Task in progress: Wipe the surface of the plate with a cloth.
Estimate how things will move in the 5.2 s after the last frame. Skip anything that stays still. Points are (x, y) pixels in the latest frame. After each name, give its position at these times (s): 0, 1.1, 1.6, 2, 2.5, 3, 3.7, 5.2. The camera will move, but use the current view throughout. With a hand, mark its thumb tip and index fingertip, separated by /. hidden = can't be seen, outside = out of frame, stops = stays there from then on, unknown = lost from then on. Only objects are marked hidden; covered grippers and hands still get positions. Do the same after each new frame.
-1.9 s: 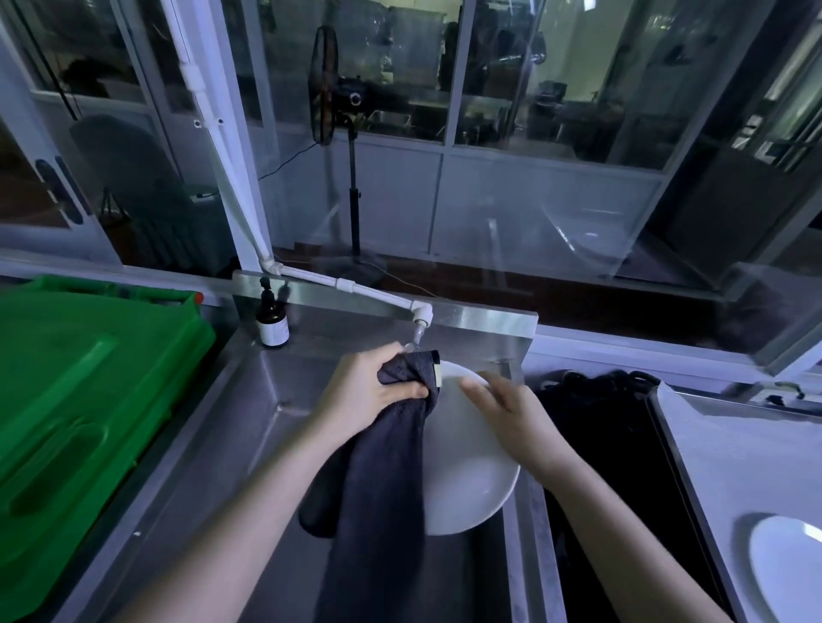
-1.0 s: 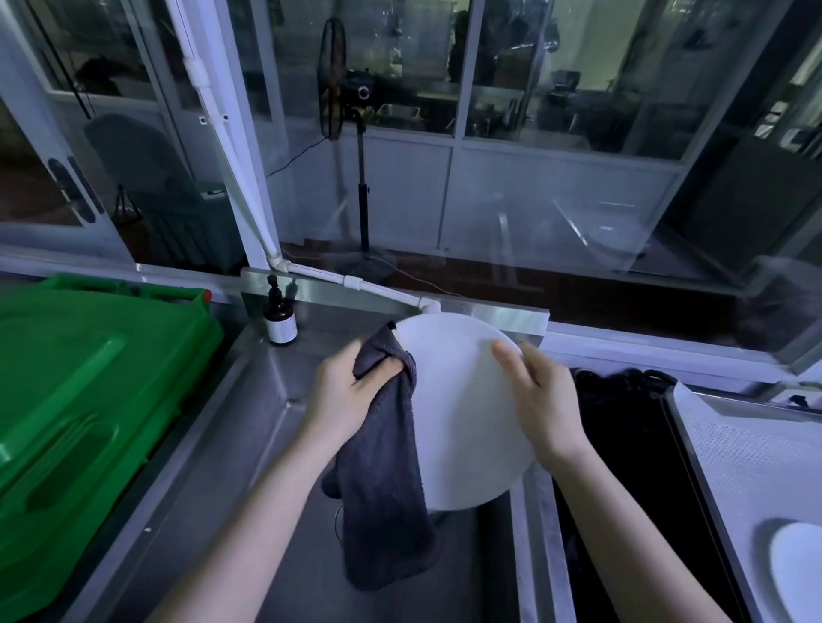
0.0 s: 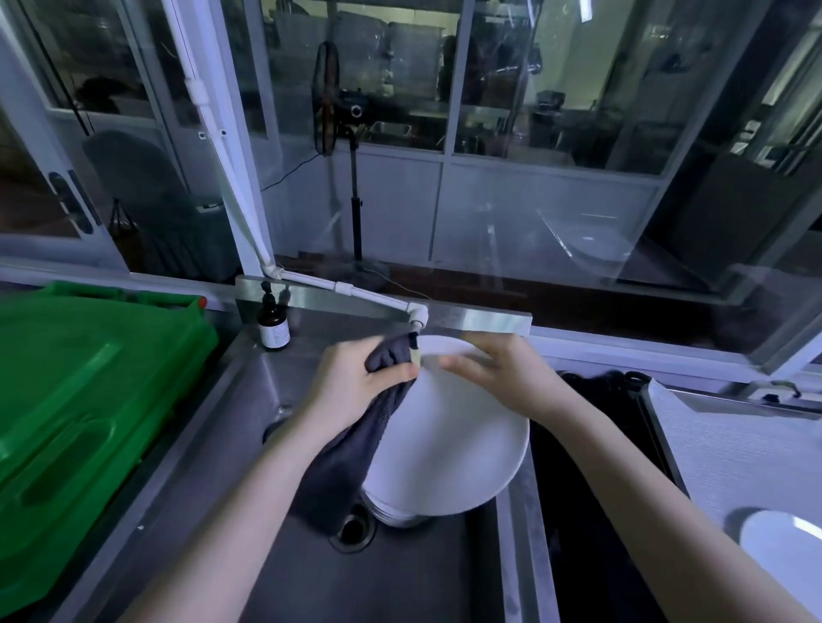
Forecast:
white plate: (443, 426) (444, 415) (432, 372) (455, 422) (452, 422) (432, 386) (438, 397) (424, 390)
dark gray and yellow cloth: (353, 443) (372, 445) (401, 465) (353, 455) (377, 436) (390, 457) (387, 458) (385, 449)
left hand: (412, 366)/(391, 372) (402, 362)/(385, 368) (369, 346)/(370, 362) (428, 362)/(412, 366) (421, 362)/(400, 369) (374, 347)/(371, 362) (380, 356)/(373, 368) (348, 333)/(366, 356)
right hand: (437, 356)/(464, 374) (459, 352)/(472, 373) (486, 344)/(473, 377) (450, 344)/(502, 365) (451, 354)/(480, 372) (473, 342)/(481, 367) (481, 357)/(479, 374) (439, 432)/(418, 400)

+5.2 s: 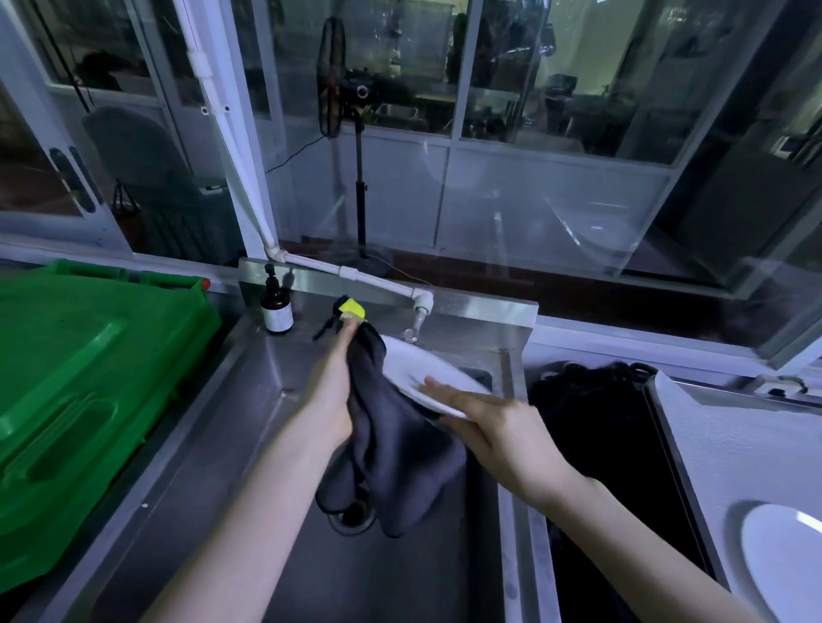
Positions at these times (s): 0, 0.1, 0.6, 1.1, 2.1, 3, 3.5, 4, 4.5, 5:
white plate: (430, 376) (432, 383) (449, 398) (460, 410) (475, 352) (478, 371) (479, 372) (480, 427) (481, 407) (471, 355)
dark gray and yellow cloth: (389, 434) (397, 419) (369, 458) (383, 462) (406, 424) (419, 435) (430, 424) (399, 461) (430, 429) (415, 379)
left hand: (354, 317)/(372, 341) (376, 319)/(398, 338) (419, 329)/(417, 282) (450, 365)/(461, 312) (418, 378)/(419, 332) (446, 342)/(449, 301) (446, 353)/(450, 310) (473, 351)/(496, 331) (459, 342)/(477, 310) (468, 401)/(479, 357)
right hand: (445, 418)/(424, 385) (438, 416)/(434, 410) (464, 383)/(451, 374) (467, 384)/(454, 377) (516, 350)/(499, 333) (483, 367)/(466, 353) (493, 367)/(474, 354) (464, 394)/(448, 388) (472, 384)/(456, 380) (494, 367)/(474, 356)

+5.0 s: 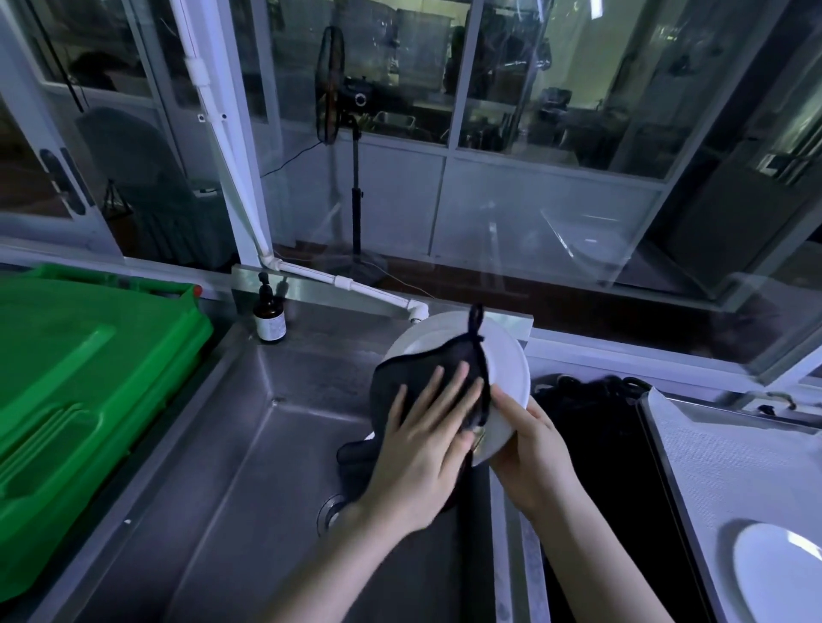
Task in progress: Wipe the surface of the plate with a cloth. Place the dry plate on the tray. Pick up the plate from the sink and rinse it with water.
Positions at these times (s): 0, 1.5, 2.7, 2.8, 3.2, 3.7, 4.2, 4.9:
white plate: (467, 375) (469, 409) (610, 474) (649, 494) (788, 585) (789, 604) (774, 612) (789, 605)
dark gray and yellow cloth: (411, 398) (394, 401) (528, 568) (568, 602) outside outside outside (719, 589)
left hand: (465, 422)/(476, 376) (397, 355)/(398, 351) (569, 468)/(572, 424) (615, 494)/(616, 448) (763, 569)/(772, 533) (758, 580)/(776, 556) (747, 587)/(758, 560) (727, 531)/(737, 507)
right hand: (491, 388)/(471, 375) (474, 423)/(470, 422) (733, 526)/(721, 503) (784, 559)/(778, 536) outside outside outside (794, 587)/(793, 558)

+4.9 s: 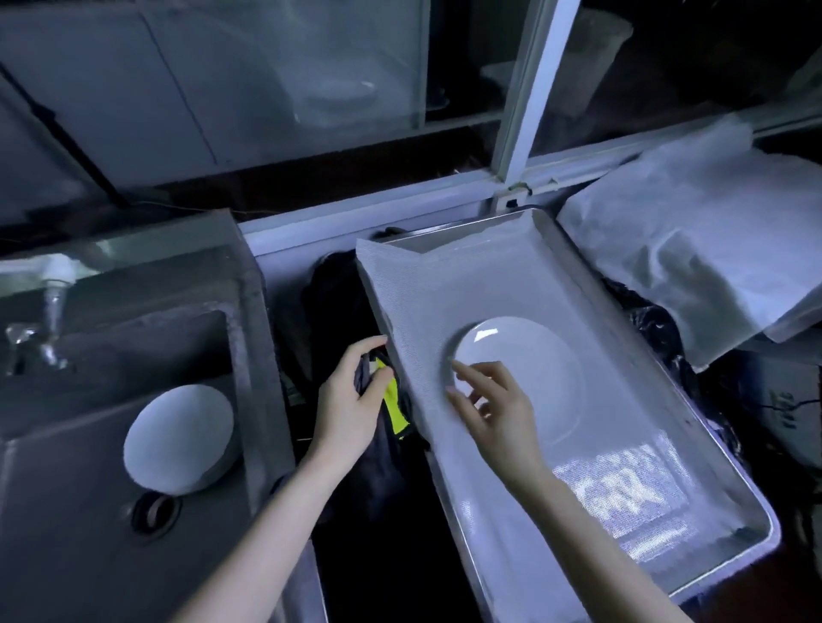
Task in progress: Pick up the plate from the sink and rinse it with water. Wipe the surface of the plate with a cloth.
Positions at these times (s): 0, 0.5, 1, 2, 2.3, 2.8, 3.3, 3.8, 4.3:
dark gray and yellow cloth: (380, 430) (4, 444) (3, 516) (145, 464) (135, 469) (36, 504) outside outside outside
white plate: (179, 438) (179, 438) (179, 438) (180, 434) (169, 438) (108, 454) (15, 486) outside outside
left hand: (388, 369)/(390, 342) outside (6, 508)/(10, 461) (145, 439)/(128, 435) (130, 450)/(122, 443) (41, 492)/(26, 441) (24, 484)/outside outside outside
right hand: (447, 390)/(447, 362) (117, 436)/(85, 439) (43, 446)/(52, 435) (212, 423)/(226, 404) (198, 414)/(208, 406) (153, 425)/(148, 416) (70, 448)/(57, 431) (48, 442)/(7, 431) (24, 415)/outside

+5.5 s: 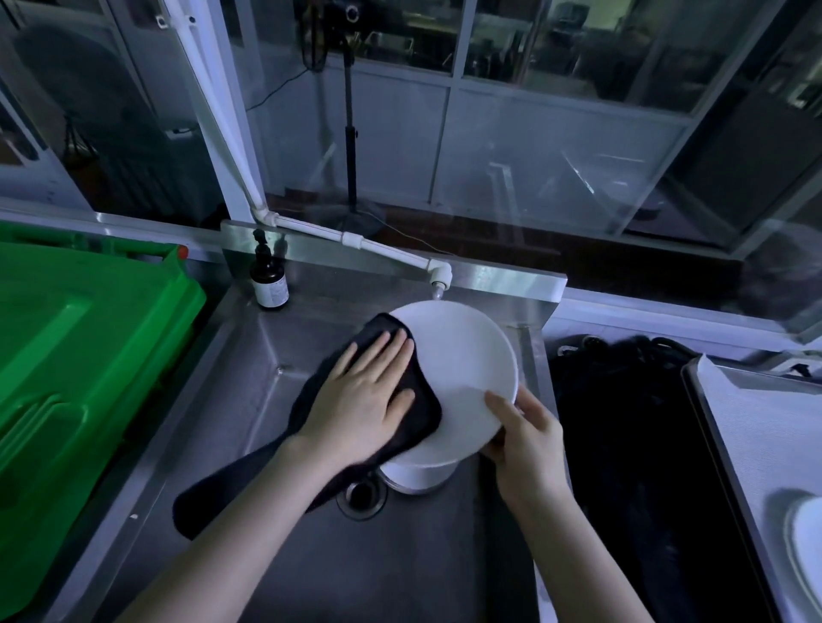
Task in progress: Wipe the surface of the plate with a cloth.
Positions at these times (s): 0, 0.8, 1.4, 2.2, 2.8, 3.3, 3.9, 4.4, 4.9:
dark gray and yellow cloth: (347, 417) (384, 402) (382, 401) (380, 410) (386, 429) (382, 431) (373, 420) (380, 438) (385, 451)
white plate: (439, 383) (431, 378) (432, 381) (411, 434) (444, 446) (441, 457) (448, 424) (453, 455) (447, 485)
left hand: (408, 387)/(408, 339) (433, 417)/(448, 364) (449, 442)/(461, 387) (433, 386)/(438, 328) (439, 388)/(434, 362) (436, 384)/(406, 377) (410, 354)/(393, 359) (429, 377)/(395, 374) (435, 397)/(396, 397)
right hand: (484, 398)/(478, 376) (469, 398)/(460, 371) (466, 404)/(454, 393) (465, 421)/(456, 398) (459, 379)/(456, 386) (449, 379)/(458, 388) (479, 351)/(488, 371) (465, 370)/(473, 379) (464, 380)/(503, 416)

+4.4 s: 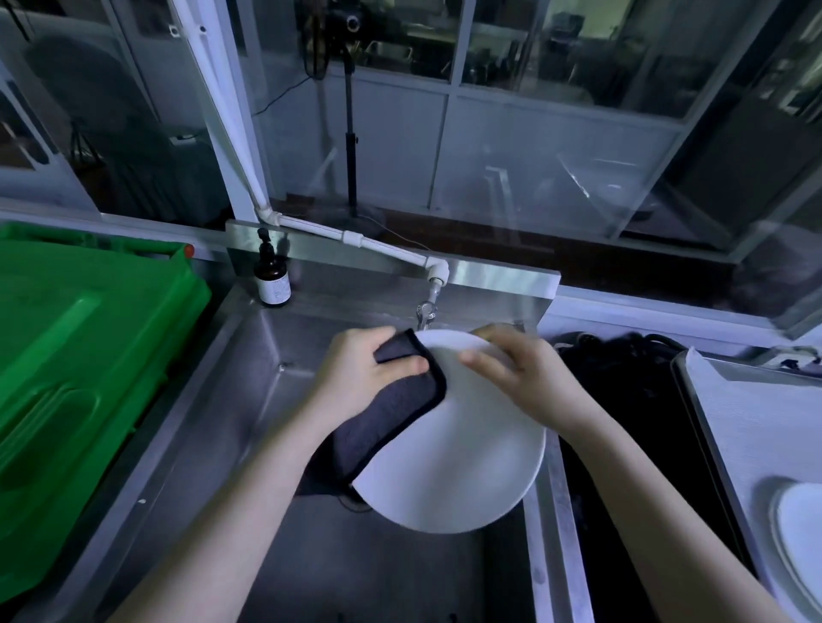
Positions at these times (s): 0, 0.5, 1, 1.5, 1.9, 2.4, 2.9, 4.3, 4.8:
dark gray and yellow cloth: (379, 417) (383, 429) (368, 449) (365, 436) (354, 437) (357, 425) (353, 422) (356, 458) (351, 413)
white plate: (447, 432) (441, 459) (441, 473) (427, 395) (439, 434) (443, 425) (439, 426) (411, 412) (426, 392)
left hand: (425, 360)/(393, 359) (430, 378)/(394, 379) (438, 388)/(408, 390) (369, 354)/(362, 347) (395, 364)/(400, 318) (389, 363)/(391, 310) (388, 361)/(388, 307) (348, 384)/(347, 389) (365, 343)/(365, 340)
right hand: (458, 351)/(466, 360) (457, 361)/(493, 393) (444, 372)/(477, 405) (495, 375)/(491, 402) (469, 341)/(460, 361) (468, 333)/(466, 356) (461, 331)/(464, 361) (471, 391)/(461, 414) (465, 327)/(461, 350)

